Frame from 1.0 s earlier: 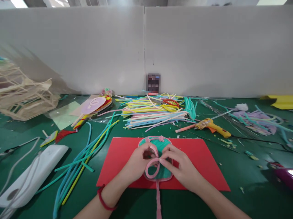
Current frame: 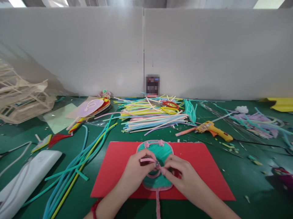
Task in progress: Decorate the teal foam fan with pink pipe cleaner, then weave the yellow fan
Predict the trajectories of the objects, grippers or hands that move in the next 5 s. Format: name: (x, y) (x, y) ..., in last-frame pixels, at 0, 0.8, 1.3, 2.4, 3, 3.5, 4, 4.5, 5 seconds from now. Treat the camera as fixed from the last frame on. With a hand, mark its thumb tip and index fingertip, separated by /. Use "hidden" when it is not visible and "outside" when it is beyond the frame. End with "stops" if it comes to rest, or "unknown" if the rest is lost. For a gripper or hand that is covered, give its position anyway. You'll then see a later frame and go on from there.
pink pipe cleaner with knotted end: (154, 167) (156, 160) (156, 162) (153, 153) (153, 167) (156, 170) (157, 156) (155, 157) (164, 157)
left hand: (156, 165)/(156, 163) (150, 152)/(148, 153) (151, 151)/(151, 151) (157, 162)/(161, 163) (145, 148)/(151, 153) (154, 162)/(158, 162) (145, 148)/(155, 168) (149, 150)/(151, 157) (155, 155)/(154, 154)
right hand: (161, 167)/(165, 177) (166, 160)/(172, 170) (167, 158)/(169, 168) (164, 160)/(160, 169) (163, 165)/(162, 171) (163, 165)/(162, 172) (167, 157)/(167, 165) (169, 157)/(163, 152) (167, 159)/(167, 164)

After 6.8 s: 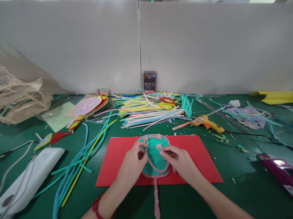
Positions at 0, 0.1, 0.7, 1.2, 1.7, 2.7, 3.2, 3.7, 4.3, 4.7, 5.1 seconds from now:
pink pipe cleaner with knotted end: (157, 162) (157, 162) (157, 162) (157, 152) (156, 150) (154, 160) (155, 159) (155, 162) (157, 164) stops
left hand: (146, 153)/(146, 149) (144, 152)/(145, 149) (142, 154)/(143, 151) (146, 147)/(147, 144) (144, 147)/(145, 143) (140, 142)/(144, 141) (144, 146)/(147, 140) (148, 151)/(148, 149) (141, 154)/(142, 153) (141, 155)/(142, 150) (142, 150)/(143, 144)
right hand: (161, 151)/(161, 156) (161, 152)/(161, 156) (160, 152)/(160, 155) (163, 163)/(157, 165) (161, 157)/(156, 158) (164, 161)/(160, 161) (162, 152)/(162, 156) (158, 155)/(160, 161) (161, 149)/(163, 155) stops

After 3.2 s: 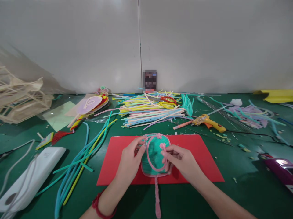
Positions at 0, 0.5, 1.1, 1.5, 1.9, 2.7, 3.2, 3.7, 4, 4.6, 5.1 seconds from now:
pink pipe cleaner with knotted end: (156, 158) (155, 161) (157, 163) (158, 163) (157, 163) (158, 160) (155, 152) (151, 151) (152, 154) (153, 156) (157, 152)
left hand: (145, 145)/(147, 139) (149, 150)/(149, 148) (142, 154)/(143, 152) (142, 154)/(143, 149) (143, 149)/(144, 143) (143, 148)/(144, 150) stops
right hand: (163, 152)/(163, 155) (159, 154)/(161, 160) (162, 148)/(164, 154) (163, 147)/(164, 153) (162, 147)/(165, 154) (164, 143)/(166, 149) (157, 138)/(154, 141) (156, 152)/(151, 153) (153, 157)/(149, 156) (151, 164)/(150, 157) (156, 164)/(152, 163)

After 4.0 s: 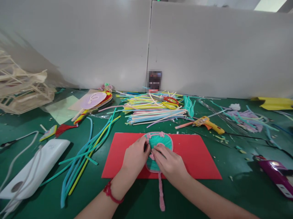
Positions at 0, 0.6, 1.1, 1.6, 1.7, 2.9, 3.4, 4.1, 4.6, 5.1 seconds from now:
pink pipe cleaner with knotted end: (155, 151) (156, 152) (159, 149) (160, 148) (160, 148) (158, 150) (156, 150) (157, 147) stops
left hand: (147, 145)/(147, 147) (147, 145)/(147, 146) (148, 145)/(148, 148) (148, 145)/(148, 147) (148, 145)/(148, 147) (149, 146)/(148, 147) (148, 143)/(152, 144) (154, 155)/(157, 150) (150, 149)/(151, 153) (151, 153)/(151, 160)
right hand: (156, 153)/(152, 152) (155, 159)/(153, 153) (159, 160)/(155, 159) (163, 160)/(157, 154) (164, 158)/(157, 155) (157, 151)/(154, 156) (158, 147)/(153, 150) (159, 146)/(154, 148) (161, 143)/(158, 143) (160, 148)/(158, 144)

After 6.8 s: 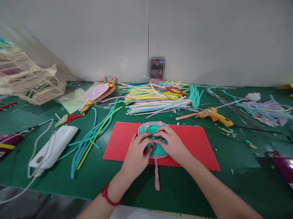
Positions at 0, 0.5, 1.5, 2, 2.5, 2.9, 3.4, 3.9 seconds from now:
left hand: (149, 146)/(154, 147) (147, 152)/(154, 147) (146, 158)/(152, 147) (143, 153)/(152, 146) stops
right hand: (156, 139)/(154, 138) (160, 136)/(155, 137) (153, 145)/(154, 139) (153, 145)/(154, 139) (157, 137)/(155, 137) (152, 146)/(154, 139) (155, 139)/(155, 139) (155, 147)/(154, 147)

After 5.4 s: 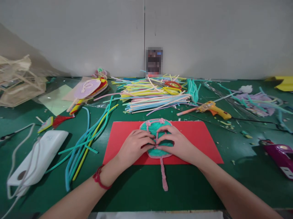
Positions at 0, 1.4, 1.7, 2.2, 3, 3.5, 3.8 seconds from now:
yellow hot glue gun: (213, 108) (213, 108) (213, 108) (212, 107) (211, 105) (170, 121) (171, 122)
right hand: (158, 147)/(157, 147) (161, 137)/(159, 139) (198, 119)/(194, 117) (208, 113)/(217, 111) (198, 117)/(214, 115) (164, 131)/(175, 132) (165, 132)/(177, 131)

